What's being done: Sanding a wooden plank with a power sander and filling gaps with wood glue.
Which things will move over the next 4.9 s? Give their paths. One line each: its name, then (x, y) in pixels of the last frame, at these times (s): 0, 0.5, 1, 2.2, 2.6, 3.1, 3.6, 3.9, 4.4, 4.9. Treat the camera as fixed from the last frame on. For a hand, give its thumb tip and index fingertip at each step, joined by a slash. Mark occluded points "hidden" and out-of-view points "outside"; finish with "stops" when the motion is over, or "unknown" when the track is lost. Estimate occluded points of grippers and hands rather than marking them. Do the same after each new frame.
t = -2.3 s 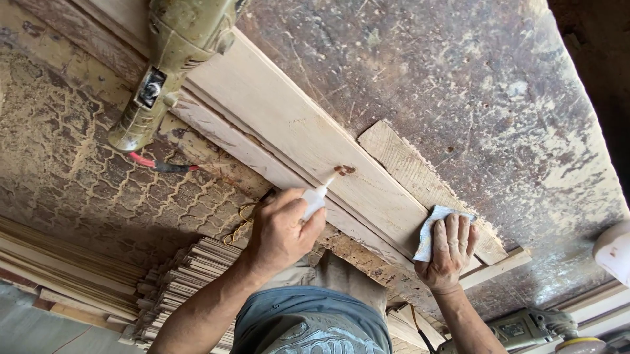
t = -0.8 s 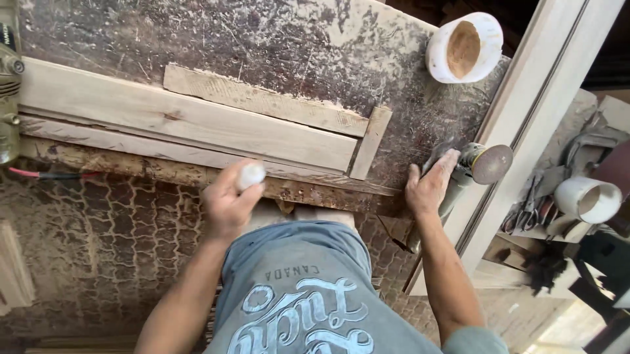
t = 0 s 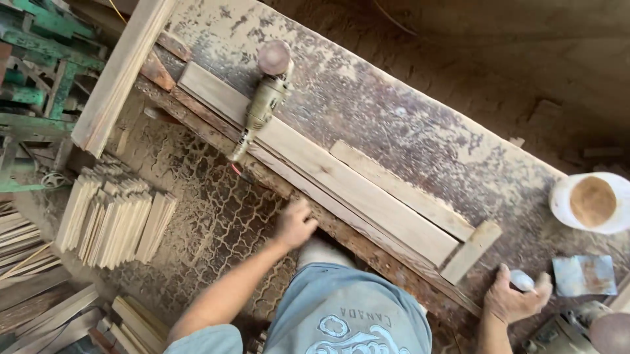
small white glue bottle: (521, 281) (495, 251) stops
olive power sander with red cord: (263, 103) (260, 70) (253, 124) (330, 233) (260, 136) (278, 149) (288, 159) (285, 154) (282, 154) (397, 225)
left hand: (310, 214)/(305, 218) (269, 90)/(254, 69) (250, 145)/(265, 126) (280, 251)/(272, 240) (235, 178)/(234, 198) (249, 192)/(245, 205) (253, 194)/(249, 205) (252, 192)/(246, 205) (253, 192)/(247, 215) (357, 246)/(342, 245)
right hand: (503, 267)/(539, 276) (362, 266)/(375, 266) (286, 220)/(305, 205) (322, 228)/(332, 225) (240, 140)/(260, 140) (256, 149)/(274, 145) (265, 162)/(281, 157) (263, 160)/(280, 156) (262, 156)/(282, 157) (387, 223)/(390, 220)

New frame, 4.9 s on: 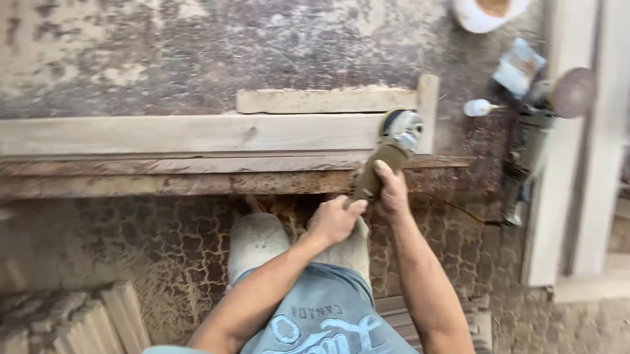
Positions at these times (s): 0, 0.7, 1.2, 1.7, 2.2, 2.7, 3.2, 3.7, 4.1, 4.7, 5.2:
olive power sander with red cord: (386, 159) (110, 158) (91, 159) outside outside (220, 158) (321, 173) (108, 178) outside outside (145, 189)
left hand: (365, 205)/(351, 215) (125, 212)/(141, 228) (87, 214)/(110, 227) (20, 213)/(48, 226) (14, 216)/(45, 231) (201, 216)/(206, 223) (287, 218)/(283, 230) (106, 235)/(121, 250) (13, 242)/(33, 260) (11, 247)/(33, 257) (129, 249)/(141, 255)
right hand: (375, 164)/(376, 160) (77, 184)/(93, 168) (80, 181)/(92, 172) outside outside (190, 178)/(198, 171) (312, 183)/(313, 177) (95, 207)/(105, 195) outside outside (115, 215)/(128, 200)

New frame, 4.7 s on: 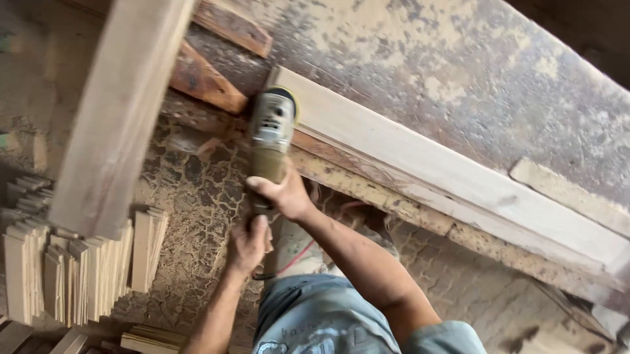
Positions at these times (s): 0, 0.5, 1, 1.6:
olive power sander with red cord: (269, 149) (425, 221) (577, 295) (307, 175)
left hand: (262, 215)/(269, 229) (393, 271)/(381, 271) (564, 328)/(516, 312) (291, 234)/(290, 254)
right hand: (242, 183)/(249, 161) (420, 246)/(420, 230) (553, 289)/(548, 280) (280, 205)/(288, 184)

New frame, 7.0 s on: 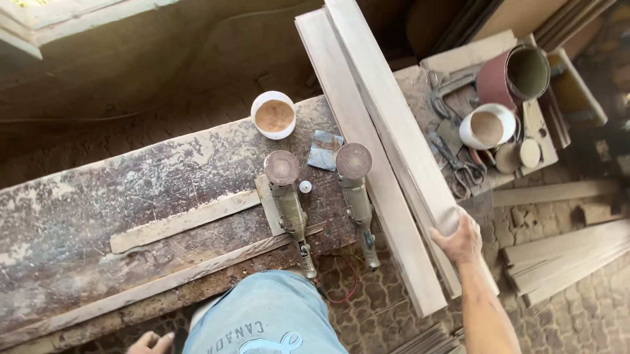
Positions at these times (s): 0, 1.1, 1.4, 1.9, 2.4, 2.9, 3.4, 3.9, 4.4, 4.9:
olive power sander with red cord: (289, 206) (289, 206) (289, 206) (289, 206) (289, 206) (285, 206) (240, 227) (155, 282) (104, 321) (106, 335)
plain pale wooden plank: (399, 128) (37, 338) (38, 308) (55, 288) (62, 280) (71, 289) stops
left hand: (170, 335)/(160, 350) (67, 334)/(81, 325) (50, 307)/(65, 308) (60, 299)/(60, 291) (55, 285)/(47, 285) (116, 311)/(89, 313) (225, 320)/(220, 300) outside/(167, 338) outside outside
right hand: (433, 231)/(457, 206) (166, 325)/(150, 289) (162, 281)/(155, 260) (197, 264)/(194, 237) (187, 278)/(199, 251) (258, 229)/(276, 211) (210, 246)/(224, 230) (107, 326)/(113, 299) outside/(73, 342) outside/(80, 349)

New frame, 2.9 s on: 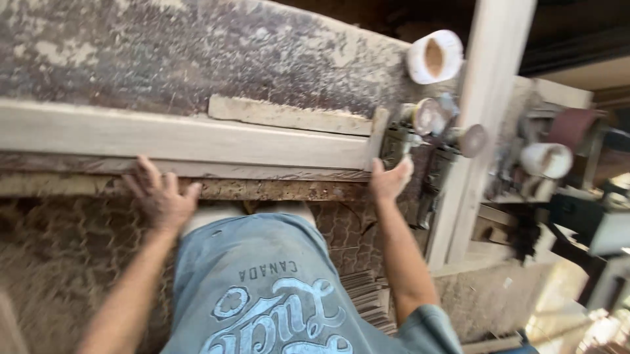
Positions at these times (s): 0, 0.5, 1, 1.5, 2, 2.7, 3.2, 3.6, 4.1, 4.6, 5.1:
olive power sander with red cord: (398, 149) (378, 158) (307, 185) (257, 208) (242, 220) (254, 215) (310, 201) (402, 259) (363, 328) (333, 330) (279, 353)
left hand: (197, 184)/(170, 176) (333, 238)/(320, 215) (318, 270)/(310, 244) (264, 301)/(273, 266) (256, 293)/(251, 279) (268, 287)/(260, 280) (304, 273)/(291, 264) outside/(322, 350) outside outside outside
right hand: (372, 162)/(405, 156) (367, 171)/(377, 158) (304, 225)/(292, 194) (272, 248)/(244, 224) (251, 255)/(240, 232) (271, 257)/(257, 223) (309, 240)/(302, 213) (426, 343)/(391, 283) outside/(370, 339) outside/(343, 319) outside/(288, 344)

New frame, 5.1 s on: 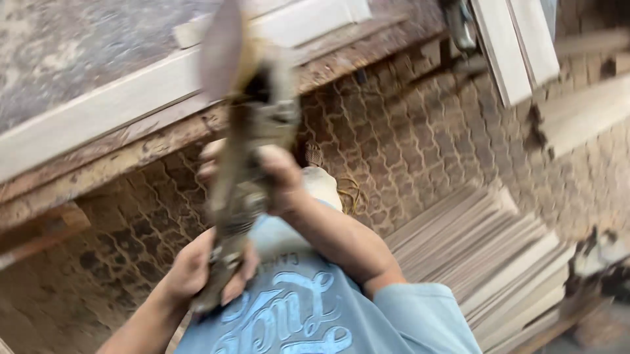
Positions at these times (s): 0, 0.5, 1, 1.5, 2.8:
olive power sander with red cord: (243, 157) (173, 173) (257, 154) (299, 167) (358, 190)
left hand: (205, 246)/(253, 238) (165, 245)/(195, 263) (251, 246)/(249, 234) (287, 235)/(286, 212) (312, 240)/(324, 240)
right hand: (259, 158)/(225, 118) (233, 300)/(192, 283) (365, 279)/(369, 283) (367, 246)/(367, 233) (382, 197)/(339, 168)

